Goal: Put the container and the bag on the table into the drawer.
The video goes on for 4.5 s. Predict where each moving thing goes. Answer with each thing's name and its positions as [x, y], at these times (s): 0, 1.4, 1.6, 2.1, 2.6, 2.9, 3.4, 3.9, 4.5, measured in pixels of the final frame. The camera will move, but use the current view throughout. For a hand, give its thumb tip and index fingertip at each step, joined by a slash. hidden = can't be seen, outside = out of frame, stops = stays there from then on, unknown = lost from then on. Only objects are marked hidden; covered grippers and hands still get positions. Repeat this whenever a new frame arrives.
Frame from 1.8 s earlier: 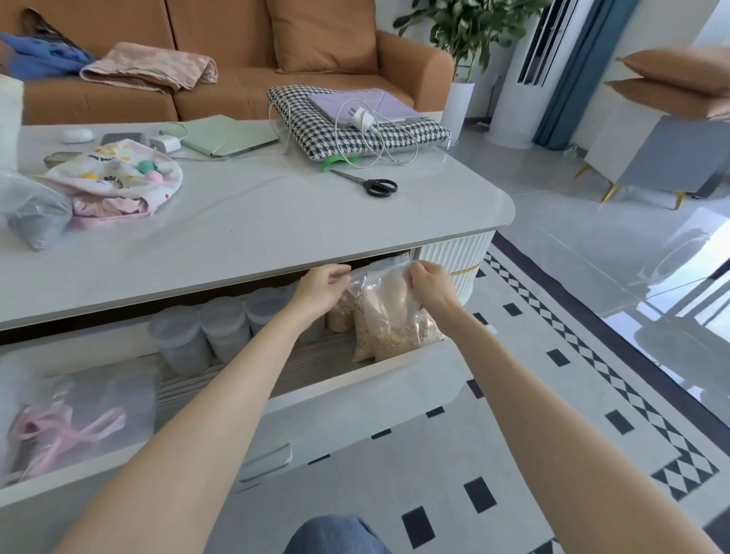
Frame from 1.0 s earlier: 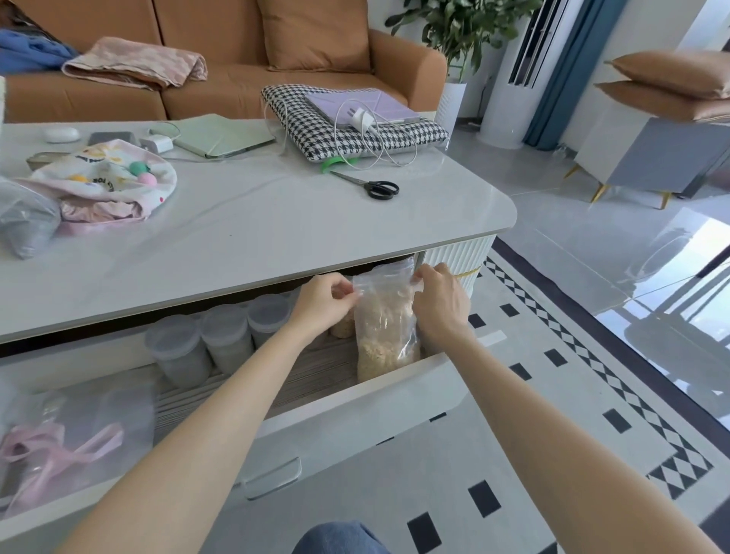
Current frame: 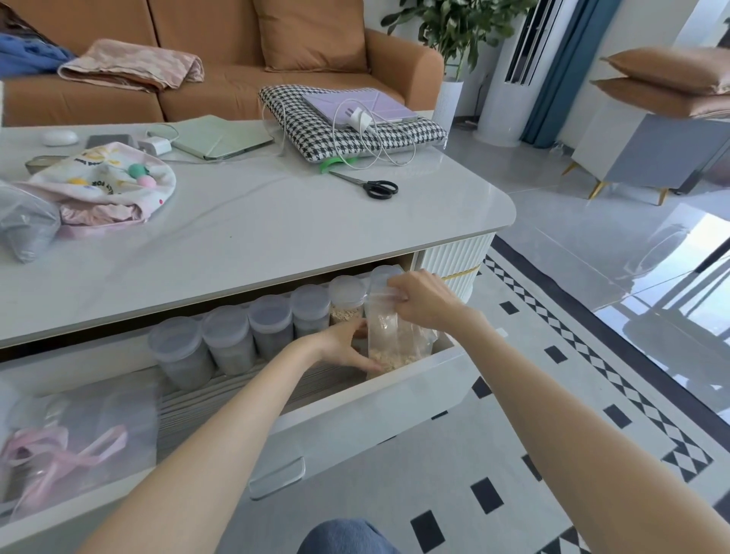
clear zip bag of oats: [398, 337] [386, 340] [385, 336] [370, 315] stops
clear plastic bag with gray contents: [25, 223] [25, 223] [25, 223] [25, 223] [25, 223] [25, 223] [48, 175] [165, 250] [245, 341]
left hand: [385, 371]/[381, 325] [356, 338]/[364, 332] [352, 334]/[361, 327] [210, 290]/[232, 283] outside outside outside/[6, 196] [161, 323]/[182, 284] [243, 396]/[255, 379]
right hand: [412, 299]/[407, 302] [395, 346]/[376, 306] [394, 316]/[375, 300] [300, 254]/[283, 248] [83, 225]/[77, 207] outside [11, 112]/[3, 111] [95, 178]/[115, 191] [241, 373]/[240, 367]

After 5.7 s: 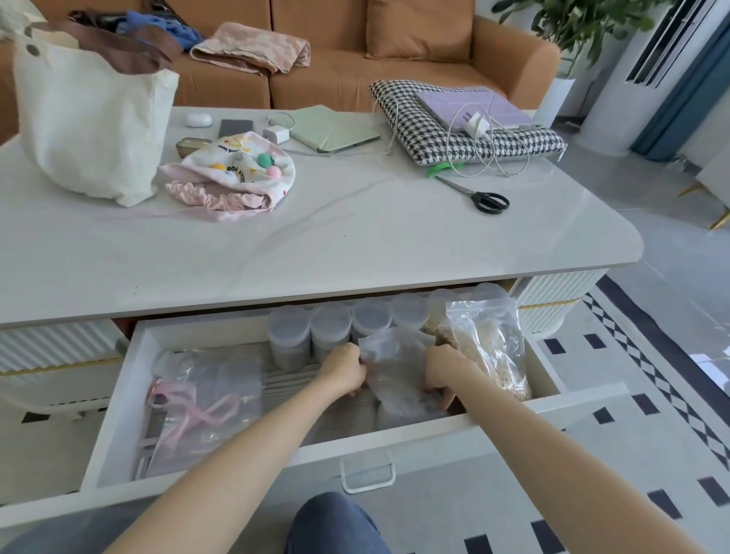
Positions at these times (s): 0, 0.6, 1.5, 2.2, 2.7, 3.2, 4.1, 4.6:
clear plastic bag with gray contents: [398, 371] [403, 386] [405, 373] stops
printed pouch with pink ruffled handle: [234, 174] [234, 174] [234, 174] [224, 172] [221, 187] [235, 236] [219, 400] [217, 412]
left hand: [361, 364]/[366, 372] [378, 399]/[379, 393] [198, 248]/[209, 240] [180, 231]/[191, 217] [149, 213]/[177, 177] [166, 174]/[182, 205] [167, 361]/[143, 376] [162, 375]/[181, 324]
right hand: [433, 376]/[432, 384] [427, 413]/[406, 379] [314, 246]/[303, 237] [265, 212]/[257, 199] [275, 181]/[289, 190] [290, 173]/[301, 176] [262, 373]/[244, 366] [251, 374]/[254, 381]

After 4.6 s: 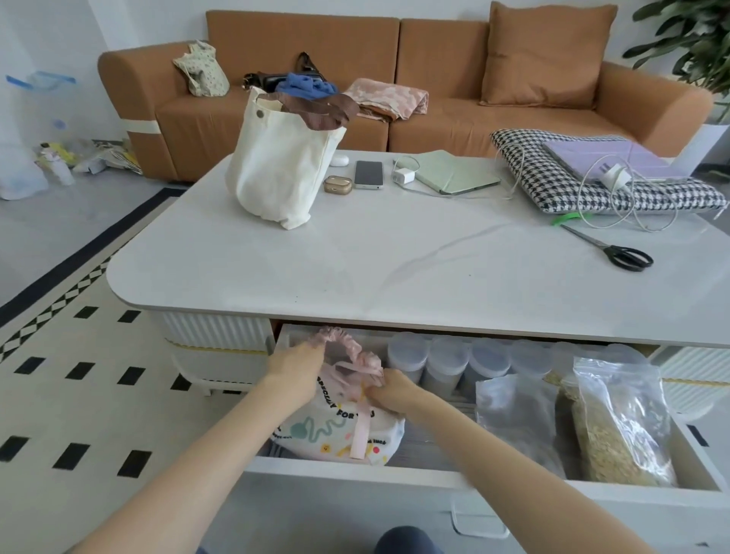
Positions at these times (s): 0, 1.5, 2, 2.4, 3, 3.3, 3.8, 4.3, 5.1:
round translucent lidded container: [406, 356] [420, 403] [457, 412] [455, 407] [462, 397] stops
cream canvas tote with brown handles: [285, 160] [285, 160] [285, 160] [285, 160] [285, 160] [285, 160] [285, 160] [276, 165] [344, 201]
left hand: [303, 373]/[320, 332] [351, 448]/[354, 385] [378, 424]/[375, 353] [385, 454]/[393, 374] [388, 326]/[375, 339] [311, 258]/[311, 260] [287, 251]/[289, 242] [286, 242]/[289, 230] [304, 212]/[292, 193]
right hand: [369, 389]/[368, 397] [426, 402]/[401, 369] [467, 404]/[446, 372] [462, 409]/[458, 376] [431, 288]/[413, 281] [369, 232]/[364, 220] [304, 156]/[310, 129] [313, 154]/[315, 147] [391, 181]/[420, 180]

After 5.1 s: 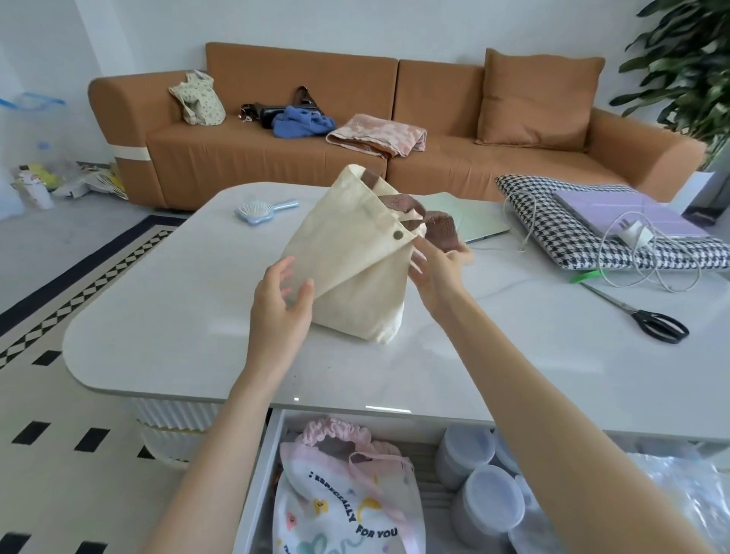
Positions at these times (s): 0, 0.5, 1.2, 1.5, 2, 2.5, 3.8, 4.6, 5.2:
cream canvas tote with brown handles: [351, 260] [345, 253] [370, 342] [395, 466] [374, 498] [370, 517] [365, 528] [372, 542] [380, 553]
left hand: [308, 280]/[294, 256] [289, 272]/[277, 254] [326, 284]/[319, 290] [371, 386]/[369, 386] [350, 441]/[355, 446] [320, 448]/[300, 439] [352, 441]/[327, 425] [358, 463]/[357, 444] [377, 496]/[377, 476]
right hand: [407, 242]/[438, 240] [388, 236]/[380, 248] [429, 280]/[415, 298] [448, 383]/[432, 405] [424, 450]/[406, 453] [423, 501]/[442, 453] [405, 464]/[404, 457] [423, 470]/[420, 475] [431, 456]/[417, 445]

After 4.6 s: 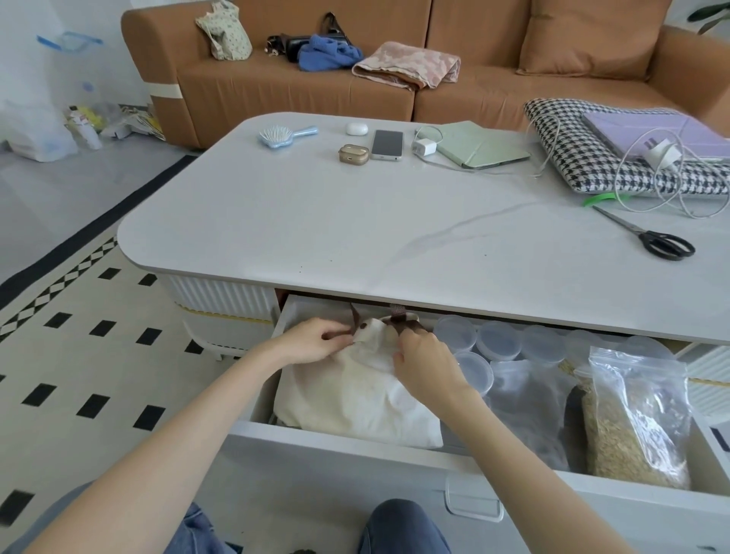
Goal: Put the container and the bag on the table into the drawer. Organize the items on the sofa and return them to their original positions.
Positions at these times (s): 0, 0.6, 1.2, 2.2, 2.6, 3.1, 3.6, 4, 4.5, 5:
white drawer with metal handle: [472, 491] [472, 491] [472, 491] [484, 510] [478, 485] [467, 393] [461, 355] [460, 349] stops
left hand: [353, 339]/[355, 331] [361, 353]/[363, 341] [355, 400]/[335, 386] [405, 478]/[374, 377] [372, 394]/[363, 397] [376, 314]/[380, 289] [390, 301]/[381, 272] [387, 315]/[381, 274] [387, 306]/[381, 275] [397, 202]/[407, 194]
right hand: [406, 347]/[404, 351] [415, 337]/[405, 331] [394, 374]/[376, 344] [445, 407]/[462, 438] [478, 391]/[472, 380] [463, 309]/[473, 288] [461, 300]/[469, 278] [454, 305]/[466, 280] [452, 302]/[462, 282] [500, 221]/[484, 217]

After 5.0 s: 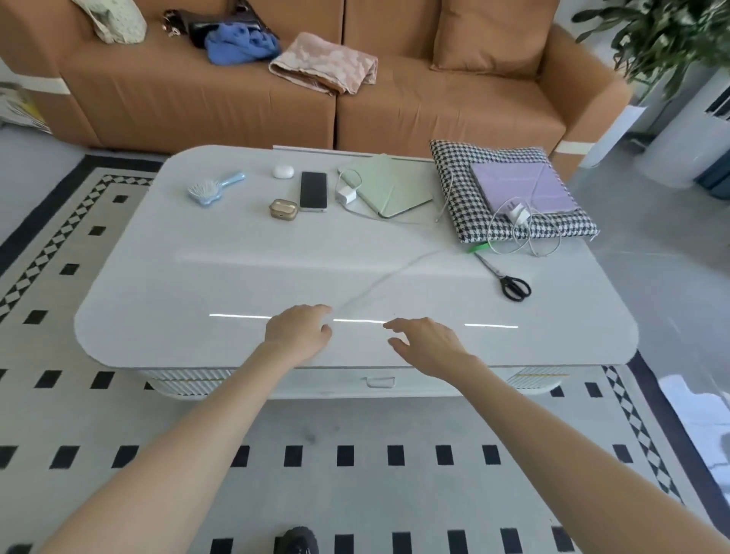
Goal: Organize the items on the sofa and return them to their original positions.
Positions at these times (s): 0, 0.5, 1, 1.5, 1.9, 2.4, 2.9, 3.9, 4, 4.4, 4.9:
tablet in purple case: [524, 187] [524, 187] [524, 187] [524, 187] [524, 187] [524, 187] [524, 187] [521, 190] [522, 191] [553, 198] [562, 211]
white charger with looped cable: [518, 214] [518, 214] [518, 214] [518, 214] [518, 214] [518, 214] [518, 214] [515, 219] [519, 223] [557, 268] [564, 283]
left hand: [324, 319]/[331, 301] [382, 119]/[399, 119] [621, 21]/[619, 14] outside [707, 64]/[682, 65] [644, 88]/[621, 89] [633, 142]/[609, 151] [518, 214]/[505, 226] [523, 220]/[510, 230] [561, 266]/[546, 274] [578, 281]/[551, 286]
right hand: [393, 332]/[385, 318] [554, 150]/[514, 141] outside outside outside [690, 69]/[663, 75] [624, 97]/[598, 104] [530, 185]/[496, 164] [537, 186]/[503, 175] [529, 173]/[529, 182] [532, 189]/[539, 196]

